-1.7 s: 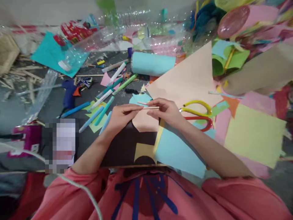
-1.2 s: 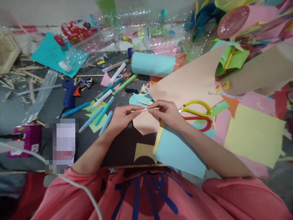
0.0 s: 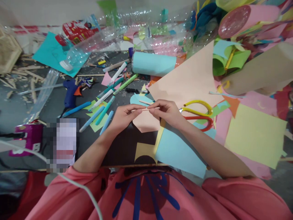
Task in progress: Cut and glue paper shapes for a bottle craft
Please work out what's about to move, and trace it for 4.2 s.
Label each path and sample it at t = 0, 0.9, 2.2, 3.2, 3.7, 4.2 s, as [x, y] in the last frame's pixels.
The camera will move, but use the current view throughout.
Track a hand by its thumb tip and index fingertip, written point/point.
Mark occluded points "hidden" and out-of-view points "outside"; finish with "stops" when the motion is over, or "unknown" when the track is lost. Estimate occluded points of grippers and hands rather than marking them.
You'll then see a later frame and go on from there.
small peach paper piece: [146, 120] [147, 119] [147, 118] [147, 117] [146, 115] [145, 113]

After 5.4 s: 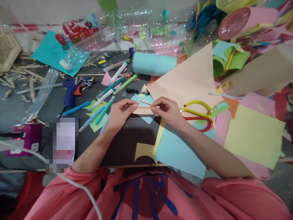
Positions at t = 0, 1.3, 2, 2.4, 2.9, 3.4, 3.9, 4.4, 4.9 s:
small peach paper piece: [144, 110] [142, 117] [143, 119] [143, 119] [145, 117] [157, 101] [158, 98] stops
dark blue hot glue gun: [72, 88] [72, 88] [72, 88] [72, 88] [72, 88] [73, 87] [72, 86] [99, 78] [123, 90]
left hand: [140, 106]/[138, 105] [148, 113]/[140, 114] [149, 115]/[142, 116] [149, 116]/[143, 116] [120, 92]/[119, 91] [81, 95]/[69, 85] [82, 97]/[69, 88] [104, 96]/[91, 79] [125, 103]/[117, 92]
right hand: [149, 108]/[151, 108] [140, 123]/[144, 123] [141, 122]/[144, 123] [140, 123]/[145, 123] [141, 120]/[148, 120] [154, 102]/[158, 105] [156, 98]/[161, 101] [157, 95]/[161, 100] [157, 95]/[161, 100]

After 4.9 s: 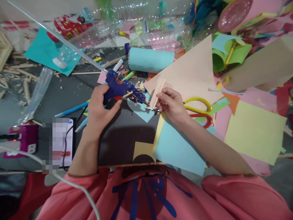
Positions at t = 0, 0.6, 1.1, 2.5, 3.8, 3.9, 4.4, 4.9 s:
small peach paper piece: [157, 94] [157, 93] [156, 95] [151, 102] [147, 107] [147, 107] [148, 105] [147, 108]
dark blue hot glue gun: [119, 89] [121, 90] [121, 89] [116, 85] [110, 83] [110, 83] [114, 85] [109, 83]
left hand: [122, 102]/[113, 90] [122, 103]/[114, 90] [120, 102]/[114, 92] [116, 100]/[110, 88] [111, 96]/[104, 85] [111, 96]/[104, 85] [116, 97]/[108, 89] [112, 94]/[102, 86]
right hand: [154, 93]/[159, 97] [155, 93]/[159, 97] [154, 95]/[158, 99] [148, 104]/[154, 106] [143, 112]/[150, 111] [143, 112]/[150, 111] [146, 107]/[152, 109] [143, 113]/[150, 111]

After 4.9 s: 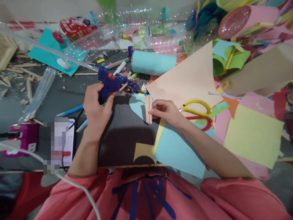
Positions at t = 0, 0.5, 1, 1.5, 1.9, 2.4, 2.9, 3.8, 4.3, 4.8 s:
small peach paper piece: [149, 109] [150, 109] [149, 107] [150, 108] [151, 108] [149, 106] [148, 108] [145, 111] [143, 110] [142, 110]
dark blue hot glue gun: [112, 84] [71, 82] [73, 89] stops
left hand: [115, 95]/[105, 87] [79, 90]/[67, 83] [151, 116]/[148, 108] [148, 116]/[147, 113] [145, 113]/[144, 113] [144, 111]/[139, 108] [143, 110]/[138, 110] [141, 112]/[141, 113] [138, 111]/[139, 111] [139, 111]/[142, 112]
right hand: [145, 114]/[152, 112] [148, 110]/[153, 112] [147, 110]/[152, 110] [146, 110]/[149, 112] [147, 110]/[151, 110] [148, 109]/[151, 109] [147, 110]/[151, 110] [146, 113]/[148, 112] [146, 111]/[148, 111] [146, 113]/[145, 102]

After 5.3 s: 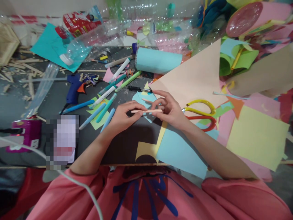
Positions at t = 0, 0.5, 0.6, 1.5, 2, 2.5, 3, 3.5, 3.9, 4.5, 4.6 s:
small peach paper piece: [146, 111] [144, 107] [145, 108] [145, 108] [144, 107] [145, 108] [144, 106] [144, 107] [145, 107] [148, 103] [147, 105]
left hand: [143, 111]/[146, 113] [140, 107]/[143, 108] [140, 107]/[143, 108] [140, 108]/[144, 109] [138, 107]/[141, 107] [140, 108]/[144, 109] [141, 107]/[142, 102] [144, 107]/[142, 106] [143, 107]/[136, 109] [140, 107]/[138, 105] [141, 108]/[140, 106]
right hand: [151, 114]/[151, 93] [150, 112]/[151, 101] [150, 112]/[150, 105] [151, 111]/[156, 109] [152, 111]/[157, 102] [151, 112]/[149, 109] [153, 110]/[151, 108] [153, 108]/[151, 107] [153, 108]/[152, 108] [156, 103]/[162, 104] [155, 104]/[161, 105]

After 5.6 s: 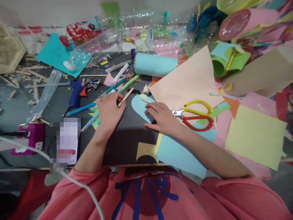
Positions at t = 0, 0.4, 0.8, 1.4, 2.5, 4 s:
light blue arch-shaped paper cutout: [141, 107] [142, 109] [149, 110] [132, 100] [144, 119] [138, 105]
light blue paper sheet: [182, 153] [182, 153] [182, 153] [181, 150] [159, 144] [151, 132]
scissors with yellow and red handles: [188, 114] [188, 114] [188, 114] [188, 114] [188, 114] [200, 108]
left hand: [123, 102]/[123, 100] [127, 106]/[130, 100] [138, 114]/[142, 99] [127, 96]/[124, 102] [142, 112]/[136, 123] [135, 107]/[132, 108]
right hand: [142, 123]/[146, 117] [150, 118]/[151, 123] [153, 121]/[150, 124] [169, 141]/[168, 131] [147, 141]/[143, 132] [162, 105]/[157, 107]

